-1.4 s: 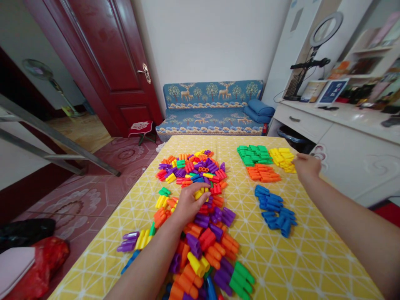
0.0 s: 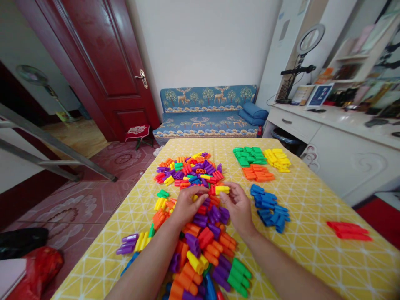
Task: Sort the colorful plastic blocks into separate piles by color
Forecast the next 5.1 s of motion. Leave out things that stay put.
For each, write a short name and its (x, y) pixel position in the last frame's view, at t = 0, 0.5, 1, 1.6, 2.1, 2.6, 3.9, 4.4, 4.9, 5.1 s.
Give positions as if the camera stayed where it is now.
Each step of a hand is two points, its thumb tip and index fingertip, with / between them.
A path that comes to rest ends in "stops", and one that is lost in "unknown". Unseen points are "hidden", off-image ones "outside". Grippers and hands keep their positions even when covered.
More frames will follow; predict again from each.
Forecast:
yellow plastic block: (222, 190) (284, 154) hidden hidden hidden hidden hidden hidden hidden hidden
short yellow plastic block: (195, 198) (196, 198) (193, 195) (216, 180) (232, 169) (281, 176) (275, 171) (278, 173) stops
pile of mixed-color blocks: (191, 225) (191, 225) (191, 225) (191, 225) (191, 225) (191, 225) (191, 225) (191, 228) (185, 218) (183, 216)
left hand: (207, 195)/(210, 192) (208, 195)/(210, 194) (205, 190)/(209, 187) (198, 196)/(206, 177) (198, 194)/(206, 178) (197, 192)/(207, 178) (198, 189)/(206, 180) (172, 178)/(188, 181) (165, 176)/(167, 176) (167, 192)/(167, 185)
right hand: (224, 190)/(226, 184) (287, 150)/(288, 151) unknown

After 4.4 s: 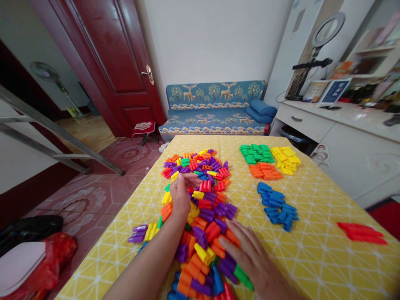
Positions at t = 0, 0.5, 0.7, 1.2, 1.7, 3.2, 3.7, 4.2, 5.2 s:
pile of mixed-color blocks: (197, 222) (191, 213) (189, 211) (190, 206) (195, 209) (189, 204) (189, 205) (198, 205) (191, 210)
left hand: (180, 173)/(196, 176) (173, 170)/(175, 170) (175, 186)/(174, 180) (206, 164)/(203, 156) (218, 153)/(215, 149) unknown
right hand: (230, 285)/(222, 238) (210, 241)/(211, 206) (198, 209)/(207, 182) (227, 179)/(225, 175) (230, 178)/(227, 173) (228, 177)/(228, 170) (229, 177)/(226, 174) (230, 176)/(224, 176) (225, 178)/(224, 172)

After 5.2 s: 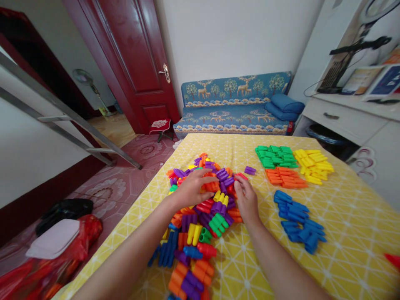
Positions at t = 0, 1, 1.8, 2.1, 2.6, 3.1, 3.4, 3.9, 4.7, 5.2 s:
left hand: (214, 194)/(220, 182) (220, 182)/(219, 171) (189, 182)/(193, 173) (216, 196)/(220, 184) (210, 190)/(217, 180) (217, 191)/(218, 185) (214, 189)/(216, 184) (208, 191)/(216, 188) (213, 192)/(217, 186) (213, 192)/(217, 188)
right hand: (236, 182)/(235, 176) (225, 188)/(225, 174) (222, 191)/(222, 180) (236, 186)/(234, 176) (222, 191)/(219, 186) (224, 189)/(225, 185) (219, 192)/(221, 179) (215, 196)/(215, 187) (219, 192)/(221, 183) (218, 193)/(220, 184)

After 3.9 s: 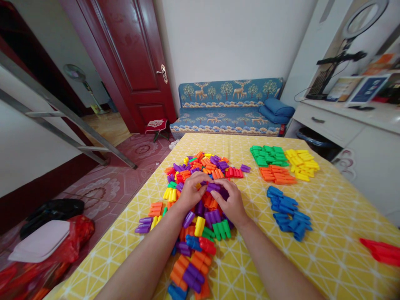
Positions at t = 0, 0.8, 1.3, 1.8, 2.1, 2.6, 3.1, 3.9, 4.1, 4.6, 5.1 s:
purple plastic block: (214, 187) (219, 183) (218, 184) (218, 184) (236, 178) (284, 184) (318, 189) stops
short purple plastic block: (246, 168) (246, 168) (246, 168) (246, 168) (246, 168) (246, 168) (246, 168) (245, 169) (245, 169) (244, 212) (293, 193)
right hand: (213, 191)/(214, 183) (217, 187)/(219, 178) (216, 188)/(218, 179) (216, 188)/(218, 178) (233, 182)/(237, 170) unknown

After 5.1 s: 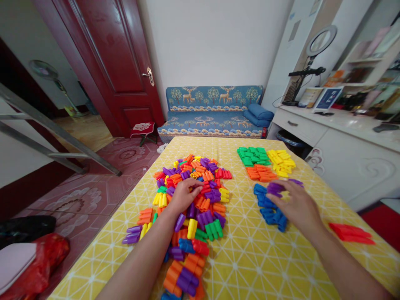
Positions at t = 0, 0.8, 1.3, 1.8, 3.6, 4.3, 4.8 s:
short purple plastic block: (275, 189) (301, 196) (301, 193) stops
right hand: (269, 194)/(271, 184) (312, 202)/(304, 196) (298, 193)/(301, 189) (297, 192)/(302, 187) (311, 197)/(316, 195) (282, 199)/(284, 192) (218, 200)/(214, 188)

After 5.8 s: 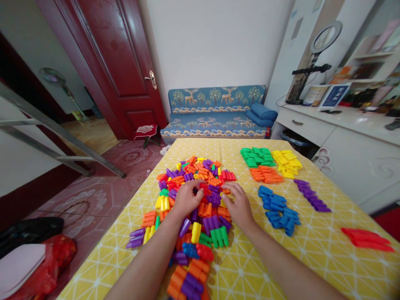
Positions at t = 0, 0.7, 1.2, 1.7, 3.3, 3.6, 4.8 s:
orange plastic block: (215, 182) (218, 176) (280, 180) (284, 184) (286, 187) (275, 182) (259, 179)
right hand: (225, 193)/(221, 187) (219, 179)/(216, 176) (281, 177)/(284, 176) (286, 181)/(287, 180) (284, 191)/(283, 183) (273, 186)/(273, 182) (263, 181)/(256, 177)

